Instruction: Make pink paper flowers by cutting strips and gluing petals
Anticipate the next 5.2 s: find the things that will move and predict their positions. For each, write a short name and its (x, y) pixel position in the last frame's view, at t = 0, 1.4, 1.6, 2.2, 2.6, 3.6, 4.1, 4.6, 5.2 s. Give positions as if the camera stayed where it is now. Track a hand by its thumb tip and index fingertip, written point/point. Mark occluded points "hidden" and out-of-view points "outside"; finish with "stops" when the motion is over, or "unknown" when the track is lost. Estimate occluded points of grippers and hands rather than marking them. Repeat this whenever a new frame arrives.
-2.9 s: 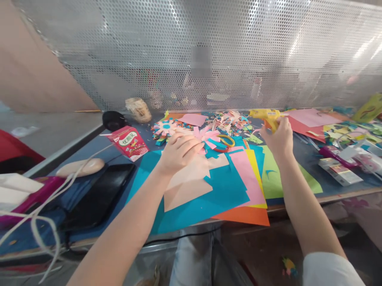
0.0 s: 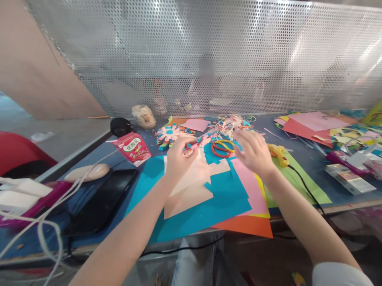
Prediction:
pink paper flower: (199, 144) (211, 148) (211, 149) (211, 149) (212, 150) (220, 163) (218, 155) (213, 150) (215, 150)
left hand: (196, 145)/(195, 143) (208, 160)/(213, 159) (208, 159)/(212, 158) (208, 160)/(213, 159) (210, 162)/(214, 160) (216, 159)/(209, 156) (212, 159)/(212, 156) (209, 160)/(213, 159) (210, 162)/(215, 160)
right hand: (238, 145)/(233, 134) (230, 158)/(221, 152) (230, 157)/(222, 148) (229, 159)/(221, 149) (231, 159)/(220, 149) (233, 151)/(228, 148) (231, 154)/(227, 152) (231, 158)/(225, 156) (230, 158)/(226, 155)

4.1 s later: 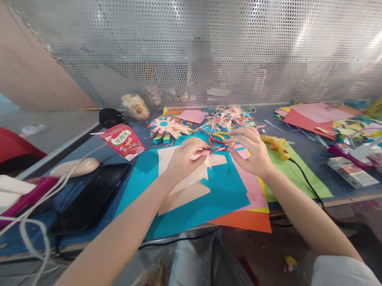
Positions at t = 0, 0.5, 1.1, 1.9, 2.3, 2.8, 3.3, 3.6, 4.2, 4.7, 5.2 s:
right hand: (230, 147)/(225, 145) (230, 151)/(223, 149) (229, 152)/(224, 148) (229, 153)/(222, 150) (228, 153)/(223, 151) (229, 153)/(222, 149) (230, 149)/(225, 147) (233, 145)/(231, 134) (231, 146)/(227, 143) (232, 145)/(228, 144) (236, 141)/(232, 140)

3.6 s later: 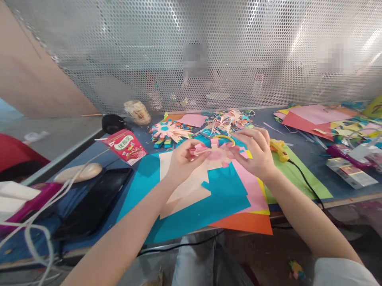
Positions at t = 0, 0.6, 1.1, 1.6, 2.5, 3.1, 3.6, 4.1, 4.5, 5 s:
yellow hot glue gun: (277, 146) (277, 146) (277, 146) (277, 146) (277, 146) (277, 146) (273, 144) (280, 133) (263, 132) (258, 135)
pink paper flower: (216, 155) (217, 157) (214, 157) (215, 155) (197, 141) (187, 148) (187, 163) (174, 164) stops
left hand: (209, 153)/(204, 149) (213, 157)/(209, 153) (214, 157)/(212, 156) (209, 154)/(204, 152) (194, 139)/(186, 142) (186, 144)/(174, 147) (186, 152)/(184, 143) (209, 157)/(217, 145) (213, 161)/(216, 149) (211, 158)/(215, 146)
right hand: (233, 148)/(230, 138) (230, 149)/(226, 146) (231, 148)/(228, 147) (235, 144)/(231, 143) (253, 141)/(257, 147) (244, 179)/(241, 183) (267, 147)/(285, 148) (272, 143)/(288, 137) (261, 148)/(273, 138) (259, 150)/(268, 140)

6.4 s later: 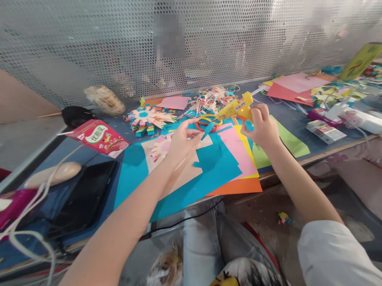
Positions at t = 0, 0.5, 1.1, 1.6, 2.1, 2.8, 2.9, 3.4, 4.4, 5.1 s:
yellow hot glue gun: (238, 108) (237, 109) (237, 108) (259, 109) (249, 112) (259, 116) stops
pink paper flower: (162, 149) (162, 149) (162, 149) (162, 149) (162, 149) (162, 149) (162, 149) (173, 148) (166, 107) (172, 110)
blue paper strip: (208, 130) (206, 129) (208, 130) (202, 122) (202, 121) (200, 110) (205, 108) (203, 129) (214, 109) (199, 118)
left hand: (206, 134)/(200, 121) (206, 131)/(198, 120) (206, 134)/(203, 122) (200, 128)/(195, 118) (200, 127)/(195, 119) (190, 121)/(188, 112) (180, 120)/(178, 114) (171, 144)/(162, 141) (169, 127)/(174, 128) (171, 131)/(171, 131)
right hand: (244, 125)/(248, 116) (245, 125)/(247, 116) (244, 125)/(246, 117) (255, 118)/(264, 113) (239, 119)/(245, 114) (200, 112)/(201, 115) (204, 112)/(205, 113) (205, 125)/(200, 124) (216, 114)/(214, 113) (206, 130)/(204, 135)

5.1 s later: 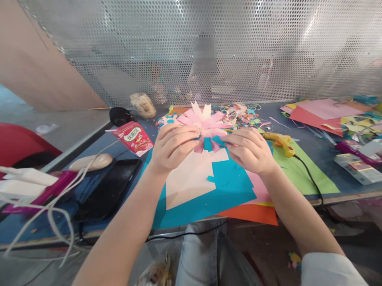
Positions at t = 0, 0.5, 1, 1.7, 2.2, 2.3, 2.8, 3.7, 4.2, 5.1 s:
yellow hot glue gun: (282, 141) (282, 141) (282, 141) (282, 141) (282, 141) (282, 141) (282, 141) (278, 138) (277, 137) (247, 126)
pink paper flower: (203, 127) (204, 127) (205, 128) (211, 139) (217, 147) (216, 147) (218, 146) (209, 134) (209, 135) (206, 134)
blue paper strip: (224, 137) (221, 139) (218, 141) (227, 130) (233, 122) (234, 121) (232, 121) (220, 145) (221, 144) hidden
left hand: (195, 143)/(195, 144) (195, 144)/(198, 146) (198, 146)/(201, 150) (205, 141)/(203, 136) (209, 142)/(203, 129) (209, 141)/(203, 129) (209, 141)/(202, 132) (207, 148)/(212, 148) stops
right hand: (229, 149)/(227, 155) (229, 150)/(223, 154) (227, 151)/(219, 151) (232, 141)/(231, 126) (233, 133)/(242, 117) (233, 132)/(243, 116) (231, 132)/(241, 115) (273, 144)/(284, 143) (270, 138)/(278, 133) (253, 137)/(253, 130)

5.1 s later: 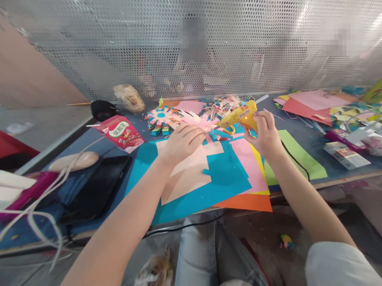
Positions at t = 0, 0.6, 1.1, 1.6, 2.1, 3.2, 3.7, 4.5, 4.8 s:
yellow hot glue gun: (241, 117) (240, 117) (240, 117) (240, 116) (246, 116) (282, 130) stops
pink paper flower: (199, 126) (199, 125) (198, 125) (198, 124) (194, 123) (206, 137) (214, 134) stops
left hand: (200, 138)/(206, 140) (200, 138)/(205, 138) (199, 137)/(204, 136) (199, 137)/(205, 137) (196, 134)/(200, 133) (206, 138)/(205, 136) (208, 147)/(212, 145) stops
right hand: (247, 128)/(247, 121) (248, 127)/(246, 121) (249, 128)/(245, 120) (249, 128)/(245, 120) (252, 127)/(253, 119) (235, 138)/(229, 121) (236, 141)/(224, 128) (238, 142)/(227, 133) (238, 142)/(228, 137)

